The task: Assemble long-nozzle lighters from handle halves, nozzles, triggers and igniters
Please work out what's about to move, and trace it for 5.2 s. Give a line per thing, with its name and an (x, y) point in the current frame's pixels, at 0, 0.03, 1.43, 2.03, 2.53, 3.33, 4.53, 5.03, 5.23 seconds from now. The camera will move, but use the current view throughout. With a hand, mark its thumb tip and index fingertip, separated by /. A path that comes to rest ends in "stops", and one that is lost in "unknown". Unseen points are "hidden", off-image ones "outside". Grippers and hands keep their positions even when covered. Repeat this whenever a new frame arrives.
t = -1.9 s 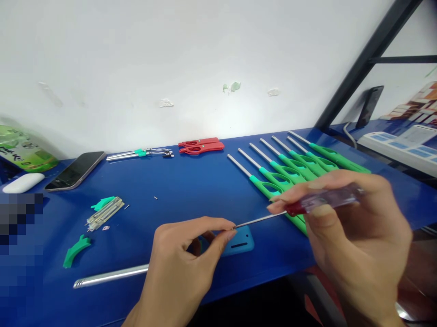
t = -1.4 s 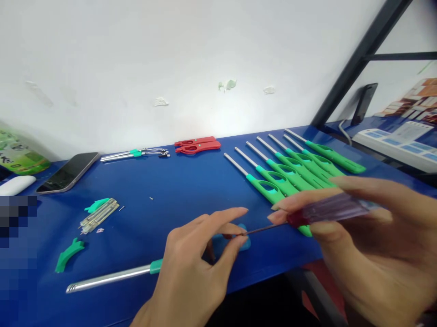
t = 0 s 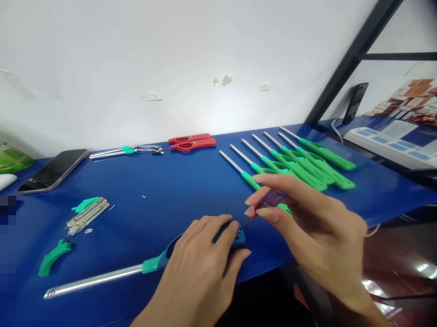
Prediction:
small screwdriver with clear purple and red handle: (263, 203) (263, 203) (216, 226) (216, 220) (219, 225) (212, 229) (216, 226) (211, 225) (206, 240)
blue long-nozzle lighter: (161, 261) (161, 261) (138, 276) stops
left hand: (240, 242)/(243, 224) (238, 244)/(242, 224) (217, 246)/(222, 228) (217, 249)/(221, 227) (216, 247)/(220, 227) (217, 248)/(220, 227) (215, 249)/(220, 227) (215, 247)/(219, 225) (216, 249)/(220, 230)
right hand: (257, 208)/(255, 178) (256, 208)/(254, 178) (228, 218)/(198, 212) (232, 208)/(203, 203) (239, 217)/(202, 205) (228, 212)/(205, 208) (221, 210)/(207, 208) (217, 216)/(197, 214) (215, 224)/(180, 233)

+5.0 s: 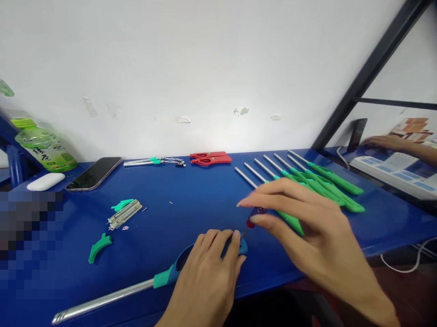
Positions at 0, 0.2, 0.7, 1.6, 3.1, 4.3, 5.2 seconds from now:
small screwdriver with clear purple and red handle: (252, 221) (251, 230) (254, 220) (251, 226) (210, 208) stops
blue long-nozzle lighter: (171, 274) (172, 273) (172, 273) (171, 274) (248, 217) (252, 213) (252, 213)
red handle half with inner ribs: (213, 163) (213, 163) (213, 163) (213, 163) (213, 163) (208, 165) (200, 229)
red handle cover half: (213, 159) (213, 159) (213, 159) (213, 159) (213, 159) (208, 161) (205, 219)
left hand: (238, 253)/(241, 233) (238, 256)/(241, 239) (238, 256)/(237, 232) (237, 254)/(238, 236) (346, 295)/(334, 277) (190, 248)/(206, 239) (176, 249)/(187, 242)
right hand: (254, 216)/(240, 211) (254, 221)/(235, 221) (251, 216)/(239, 212) (257, 224)/(235, 207) (343, 226)/(329, 219) (218, 167)/(214, 161) (213, 226)/(213, 213)

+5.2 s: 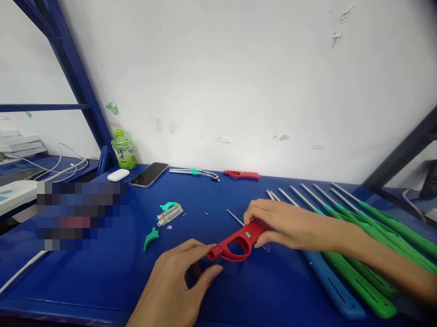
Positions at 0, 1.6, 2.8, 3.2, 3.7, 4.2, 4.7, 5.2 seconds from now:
red handle half with inner ribs: (240, 244) (233, 252) (234, 253) (234, 253) (234, 252) (244, 274) (239, 278) (238, 290)
red handle cover half: (246, 235) (236, 192) (245, 195) stops
metal nozzle with green collar and wires: (195, 173) (195, 173) (206, 189) (194, 256) (188, 254) (191, 255) (196, 282) (187, 292)
left hand: (216, 258)/(224, 255) (194, 257)/(202, 246) unknown
right hand: (253, 246)/(250, 232) (242, 204)/(239, 195) (211, 192)/(215, 194) (227, 232)/(218, 223) (256, 272)/(249, 252) (270, 281)/(269, 277) (243, 276)/(232, 253) (250, 281)/(230, 276)

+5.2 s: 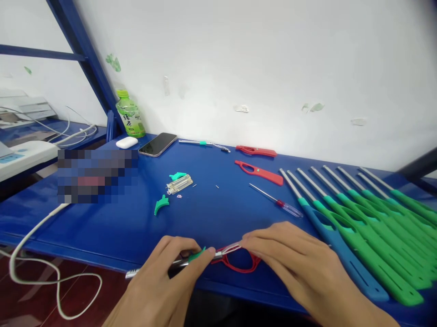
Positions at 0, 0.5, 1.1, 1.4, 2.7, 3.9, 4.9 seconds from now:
red handle half with inner ribs: (247, 260) (247, 261) (248, 260) (249, 260) (251, 261) (257, 254) (257, 255)
left hand: (188, 273)/(214, 252) (188, 279)/(215, 253) (188, 283)/(218, 255) (171, 279)/(217, 254) (177, 267)/(220, 256) (184, 264)/(219, 252) (185, 262)/(219, 250)
right hand: (262, 254)/(241, 247) (267, 252)/(238, 249) (263, 255)/(241, 249) (262, 254)/(241, 248) (263, 253)/(241, 249) (275, 248)/(267, 243) (275, 241)/(271, 251)

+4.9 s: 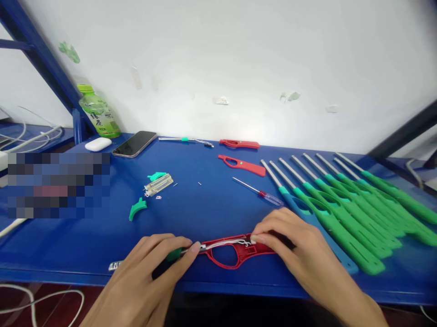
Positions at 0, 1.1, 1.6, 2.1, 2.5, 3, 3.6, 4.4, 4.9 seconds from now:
red handle half with inner ribs: (240, 248) (239, 251) (241, 245) (241, 247) (249, 250) (251, 250) (254, 251) (251, 252) (250, 252)
metal nozzle with green collar and wires: (175, 254) (176, 250) (180, 244) (180, 243) (165, 244) (166, 245) (168, 249) (170, 243) (170, 243)
green plastic trigger: (137, 207) (137, 207) (137, 207) (157, 216) (235, 253) (236, 249) (242, 253) (242, 249) (241, 247)
left hand: (164, 266)/(199, 249) (165, 263)/(198, 245) (138, 207)/(135, 188) (139, 229)/(150, 214) (196, 258)/(227, 245) (213, 251)/(227, 244) (221, 249)/(231, 251) (210, 244)/(232, 240) (221, 241)/(232, 244)
right hand: (256, 233)/(252, 243) (256, 250)/(251, 252) (255, 248)/(253, 248) (258, 246)/(254, 247) (259, 243)/(254, 247) (261, 242)/(257, 246) (260, 247)/(260, 252) (264, 250)/(254, 250) (263, 251)/(258, 251)

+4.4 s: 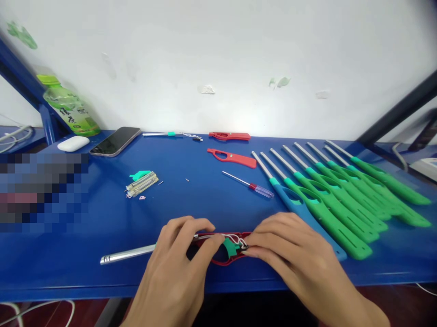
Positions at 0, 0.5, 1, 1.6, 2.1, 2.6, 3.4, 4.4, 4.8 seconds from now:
metal nozzle with green collar and wires: (152, 248) (150, 248) (149, 249) (149, 250) (149, 249) (176, 246) (160, 243) stops
left hand: (198, 243)/(220, 237) (207, 240)/(220, 242) (200, 243)/(219, 240) (215, 253)/(221, 245) (215, 255)/(221, 247) (177, 252)/(187, 231) (169, 247)/(192, 245) (181, 243)/(193, 242) (128, 203)/(135, 197)
right hand: (252, 246)/(243, 247) (251, 247)/(246, 248) (251, 250)/(244, 249) (250, 253)/(241, 251) (249, 257)/(242, 253) (244, 263)/(241, 235) (245, 255)/(236, 236) (246, 253)/(232, 233) (273, 236)/(254, 226)

